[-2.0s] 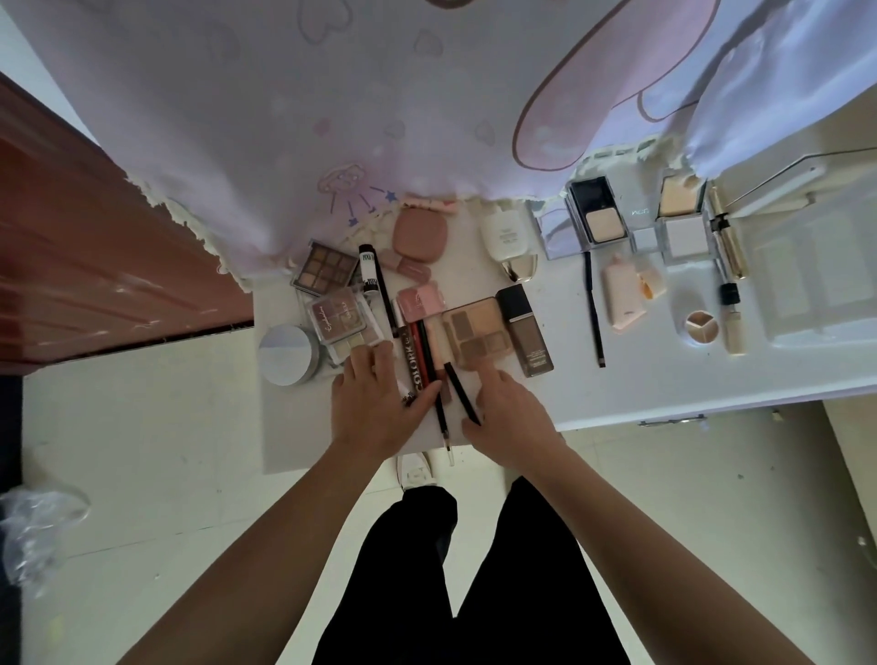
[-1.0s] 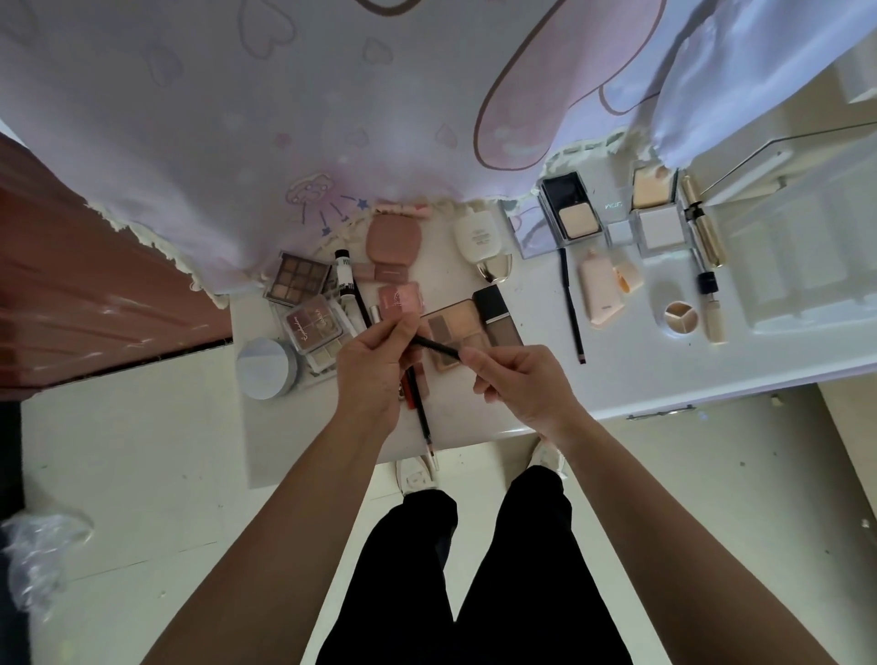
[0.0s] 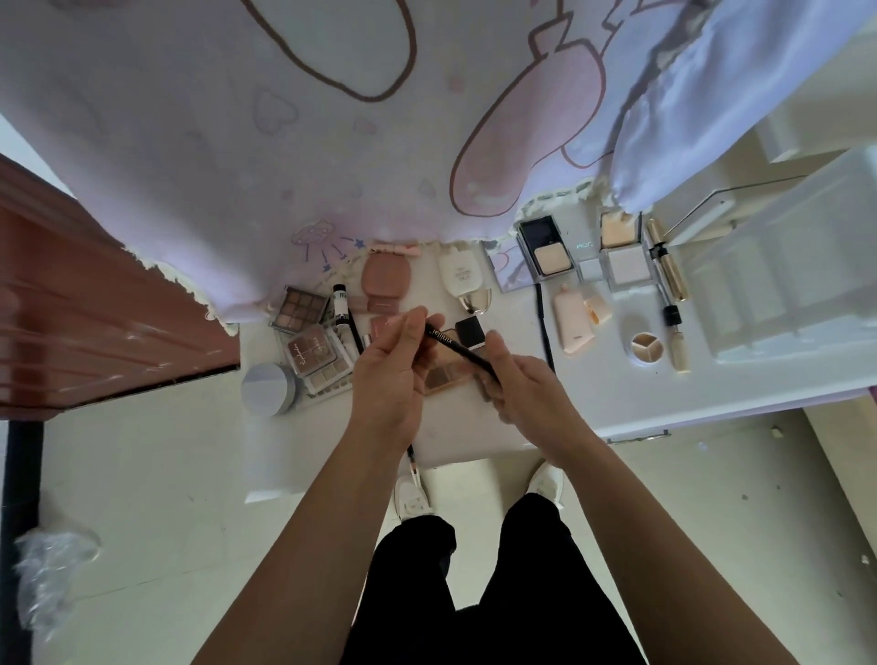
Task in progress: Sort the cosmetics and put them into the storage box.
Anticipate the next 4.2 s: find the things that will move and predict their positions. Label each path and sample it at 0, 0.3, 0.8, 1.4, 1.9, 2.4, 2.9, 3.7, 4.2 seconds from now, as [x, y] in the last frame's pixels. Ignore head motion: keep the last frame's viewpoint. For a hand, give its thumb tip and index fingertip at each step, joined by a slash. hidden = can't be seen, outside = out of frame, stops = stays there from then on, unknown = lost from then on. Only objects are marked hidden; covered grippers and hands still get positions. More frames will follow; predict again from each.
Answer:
black eyeliner pen: [459, 350] [466, 302] [521, 295] [411, 297] [380, 310] [504, 328] [546, 360] [531, 336] [531, 336]
black eyeliner cap: [493, 373] [509, 357] [547, 318] [543, 354] [483, 361] [608, 349] [606, 370] [542, 345] [541, 345]
left hand: [420, 320]/[429, 312] [430, 279]/[438, 280] [472, 268]/[488, 263] [359, 249]/[377, 270] [351, 264]/[360, 278] [461, 319]/[467, 327] [548, 390]/[540, 380] [517, 359]/[512, 350] [424, 387]/[417, 369]
right hand: [484, 338]/[482, 392] [502, 310]/[492, 333] [545, 295]/[533, 346] [502, 337]/[478, 322] [456, 349]/[437, 320] [590, 346]/[581, 329] [606, 383]/[604, 369] [559, 348]/[548, 344] [534, 366]/[521, 355]

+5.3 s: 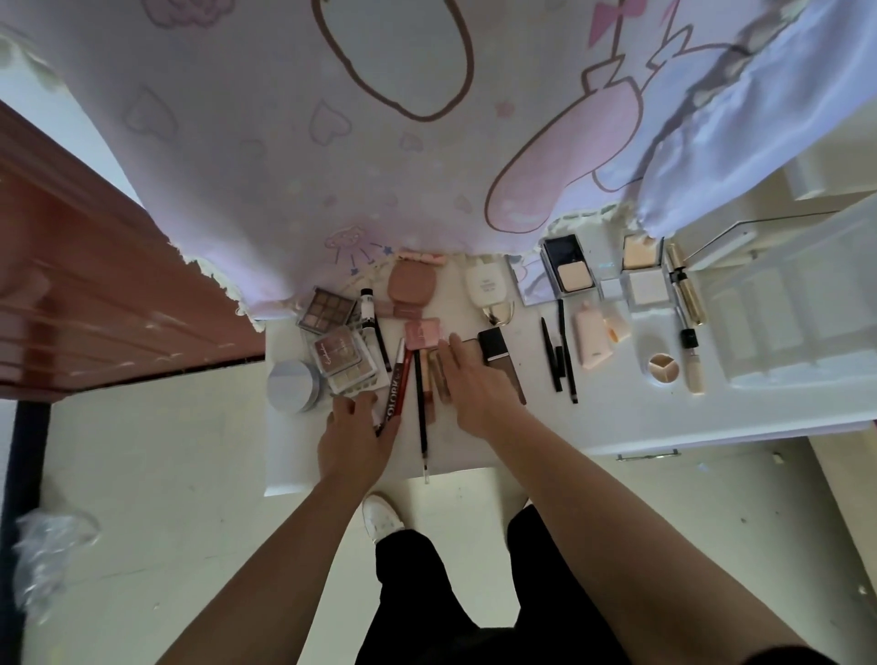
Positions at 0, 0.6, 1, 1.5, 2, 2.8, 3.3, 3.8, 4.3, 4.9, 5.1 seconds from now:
four-pan contour palette: [455, 370] [450, 354] [434, 381] [388, 369] [394, 377] [405, 401] [457, 407] [582, 422] [622, 406] [622, 382] [619, 407]
left hand: [397, 415]/[373, 400] [389, 364]/[387, 368] [437, 352]/[446, 366] [335, 291]/[435, 338] [333, 274]/[432, 316] [357, 292]/[462, 368] [444, 392]/[458, 393] [570, 414]/[578, 407] [641, 417]/[641, 414] [485, 396]/[491, 384] [408, 417]/[413, 401]
right hand: [466, 395]/[445, 331] [433, 396]/[460, 326] [429, 425]/[440, 332] [460, 396]/[477, 325] [407, 444]/[394, 304] [469, 288]/[457, 308] [518, 327]/[505, 353] [622, 404]/[609, 406] [660, 410]/[646, 391] [607, 383]/[599, 374] [511, 393]/[513, 381]

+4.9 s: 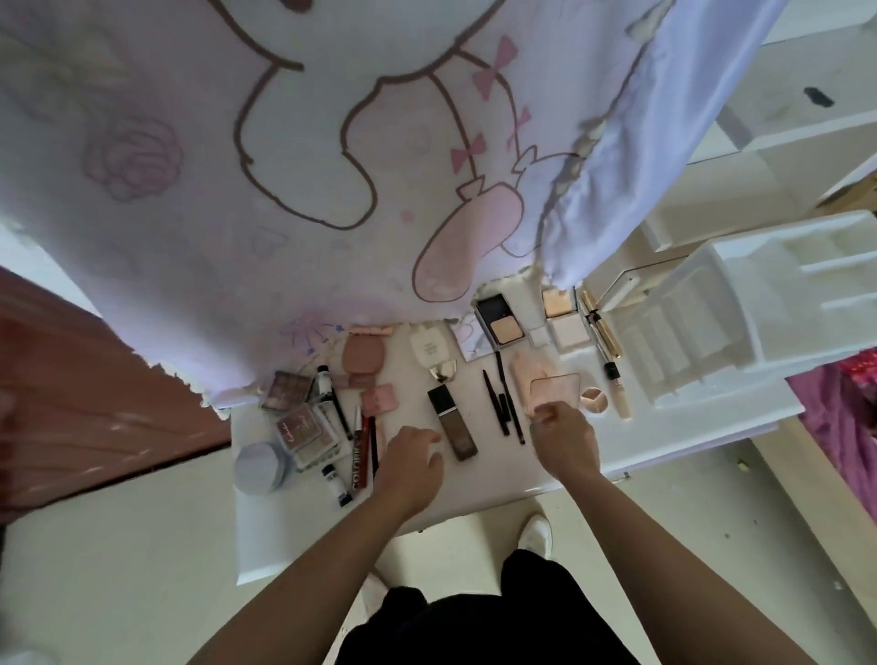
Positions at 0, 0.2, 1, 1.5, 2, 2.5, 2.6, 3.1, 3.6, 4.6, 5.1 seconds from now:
four-pan contour palette: [559, 418] [562, 440] stops
small white tube with black cap: [336, 484] [332, 484] [319, 486] [317, 453] [314, 467] [318, 470] [316, 470] [333, 465] [376, 456] [488, 405] [490, 411]
slim peach cosmetic stick: hidden hidden [392, 449] hidden hidden hidden hidden hidden [399, 430] stops
left hand: [436, 450]/[442, 438] [368, 481]/[373, 465] [314, 507]/[312, 502] [307, 455]/[308, 439] [289, 458]/[307, 452] [285, 459]/[305, 450] [288, 459]/[305, 451] [298, 457]/[312, 451] [340, 458]/[352, 451] [495, 424]/[495, 421] [439, 428]/[441, 425]
right hand: [542, 421]/[535, 414] [460, 443]/[461, 432] [403, 467]/[418, 473] [334, 433]/[337, 461] [325, 450]/[324, 469] [320, 489]/[325, 462] [316, 482]/[331, 450] [342, 487]/[348, 462] [408, 457]/[413, 439] [525, 465]/[518, 457] [520, 454]/[514, 441]

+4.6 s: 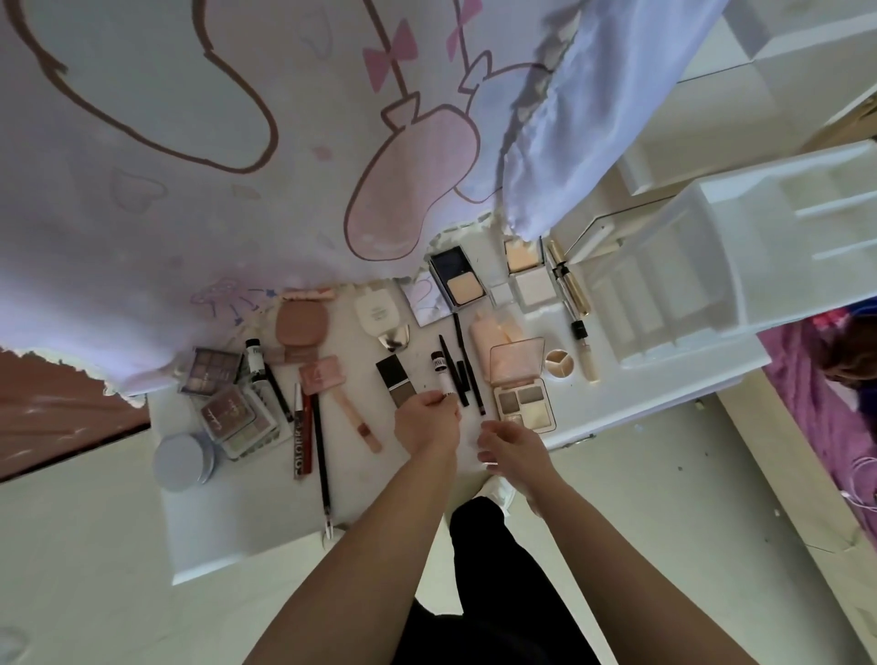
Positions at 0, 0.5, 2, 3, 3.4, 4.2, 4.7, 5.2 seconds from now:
brown lettered makeup pencil: [299, 439] [299, 439] [312, 439] [269, 446] [256, 441] [243, 445] [333, 443] [403, 425]
left hand: [452, 397]/[451, 395] [388, 408]/[391, 403] [271, 423]/[268, 423] [224, 414]/[234, 404] [218, 403]/[224, 403] [197, 410]/[206, 399] [302, 440]/[311, 442] [380, 429]/[388, 443]
right hand: [485, 439]/[478, 430] [480, 428]/[473, 413] [336, 414]/[328, 456] [303, 453]/[307, 456] [311, 462]/[307, 456] [308, 461]/[328, 433] [384, 425]/[400, 405] [409, 415]/[414, 404]

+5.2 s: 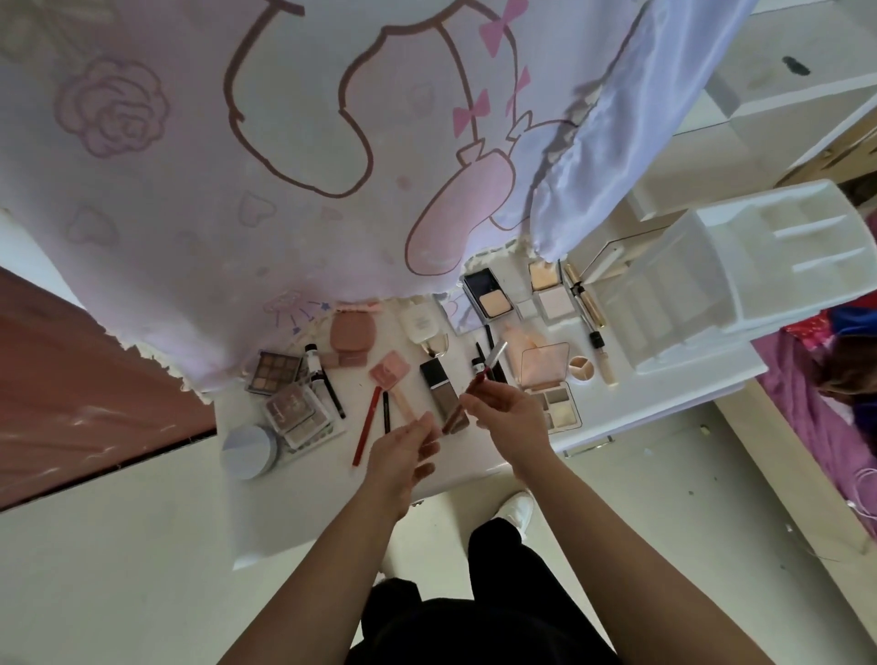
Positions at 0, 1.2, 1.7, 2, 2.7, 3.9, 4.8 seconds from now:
brown foundation bottle: [447, 404] [422, 418] [376, 431] [377, 439] [371, 424] [399, 423] [453, 405]
black square foundation cap: [433, 372] [402, 382] [342, 397] [339, 409] [311, 377] [331, 366] [372, 410]
left hand: [434, 415]/[440, 429] [337, 416]/[346, 421] [339, 349]/[347, 390] [341, 345]/[351, 394] [295, 321]/[312, 359] [330, 304]/[347, 332] [378, 417]/[374, 413]
right hand: [463, 399]/[467, 389] [420, 418]/[429, 424] [378, 403]/[367, 435] [377, 410]/[368, 444] [382, 388]/[354, 427] [391, 415]/[386, 432] [448, 417]/[459, 427]

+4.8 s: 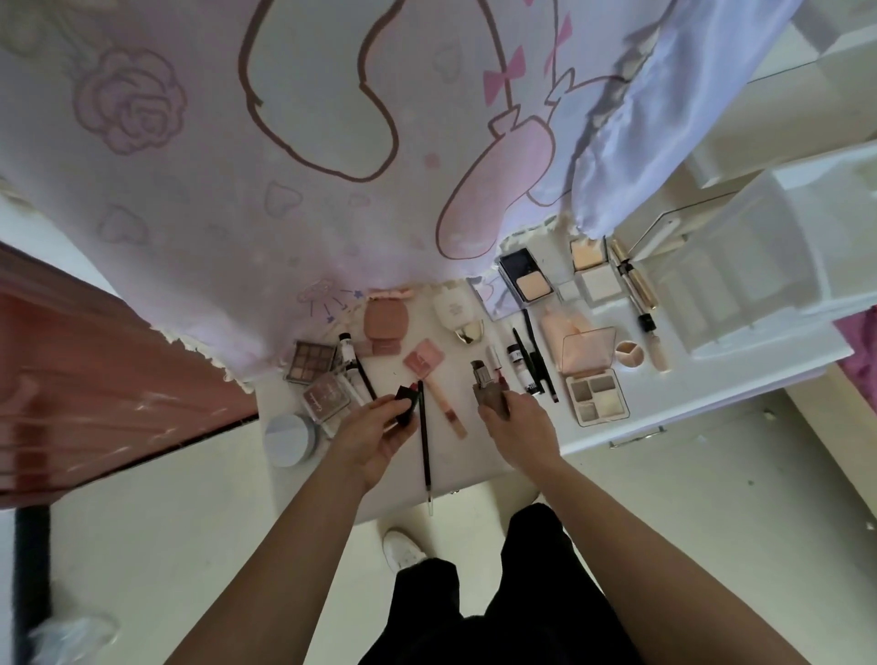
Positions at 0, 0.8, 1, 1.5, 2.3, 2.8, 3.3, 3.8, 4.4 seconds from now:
brown foundation bottle: [489, 395] [420, 303] stops
black square foundation cap: [404, 403] [374, 379] [389, 366] [436, 351] [439, 328] [439, 328] [439, 328] [439, 328] hidden
small square pink blush: [423, 358] [423, 358] [423, 358] [423, 358] [423, 358] [423, 358] [440, 373] [396, 358] [385, 377]
left hand: [411, 408]/[407, 403] [388, 392]/[378, 378] [403, 375]/[387, 368] [447, 371]/[437, 352] [437, 362]/[420, 338] [408, 389]/[403, 357] [429, 389]/[427, 375] [384, 382]/[376, 353] [396, 412]/[370, 334]
right hand: [484, 407]/[496, 417] [414, 308]/[425, 302] [424, 317]/[432, 301] [467, 408]/[460, 396] [462, 409]/[462, 394] [463, 414]/[464, 394] [475, 409]/[469, 392] [434, 373]/[427, 338] [427, 376]/[420, 357]

